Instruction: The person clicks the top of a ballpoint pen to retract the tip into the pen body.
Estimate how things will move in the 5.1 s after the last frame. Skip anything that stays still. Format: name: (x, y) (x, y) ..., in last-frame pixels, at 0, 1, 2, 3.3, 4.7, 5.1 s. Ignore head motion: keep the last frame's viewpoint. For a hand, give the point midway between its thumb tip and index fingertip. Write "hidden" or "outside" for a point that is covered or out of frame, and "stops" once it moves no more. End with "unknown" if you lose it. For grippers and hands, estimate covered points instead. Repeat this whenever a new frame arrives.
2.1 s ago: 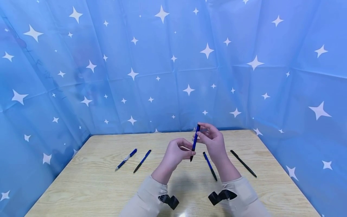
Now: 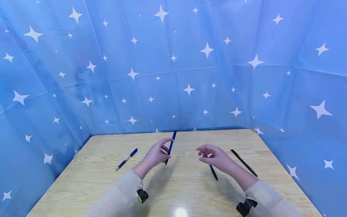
blue pen with black grip: (171, 147) (158, 162) (158, 166) stops
blue pen with black grip: (144, 158) (144, 158) (144, 158) (145, 160) (172, 151) (182, 146)
left hand: (176, 148) (164, 166) (156, 162) (150, 162) (176, 154) (186, 149)
right hand: (202, 154) (205, 172) (192, 166) (183, 163) (189, 139) (193, 131)

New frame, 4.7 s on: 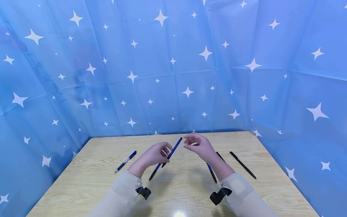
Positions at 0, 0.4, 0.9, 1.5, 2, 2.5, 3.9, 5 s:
blue pen with black grip: (172, 152) (182, 147) (189, 145) (190, 145) (189, 145) (189, 145) (159, 149) (145, 160)
left hand: (176, 156) (185, 151) (195, 150) (195, 151) unknown
right hand: (188, 141) (192, 133) (196, 130) (198, 130) (198, 130) (198, 131) (198, 149) (206, 169)

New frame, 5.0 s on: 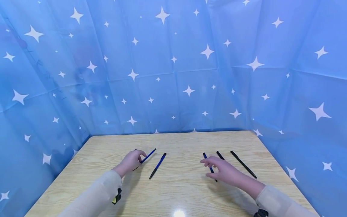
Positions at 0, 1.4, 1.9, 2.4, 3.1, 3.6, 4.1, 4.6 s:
blue and white click pen: (125, 161) (125, 161) (126, 159) (125, 158) (127, 159) (141, 155) (160, 150) (175, 147)
left hand: (148, 162) (142, 161) (133, 162) (131, 164) (131, 164) (144, 158) (164, 154) (179, 151)
right hand: (207, 169) (201, 173) (197, 175) (195, 177) (193, 170) (193, 161) (195, 148) (195, 140)

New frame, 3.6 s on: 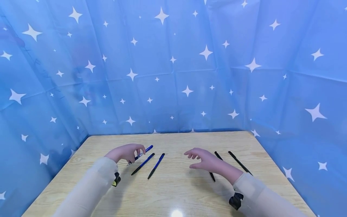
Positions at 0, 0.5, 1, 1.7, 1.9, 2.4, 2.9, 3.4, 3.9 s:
blue and white click pen: (140, 155) (158, 150) (173, 146) (188, 142) (190, 142) (192, 143) stops
left hand: (142, 158) (162, 154) (177, 151) (190, 147) (193, 147) (196, 149) stops
right hand: (191, 161) (194, 148) (193, 140) (198, 129) (199, 128) (200, 127) (200, 127) stops

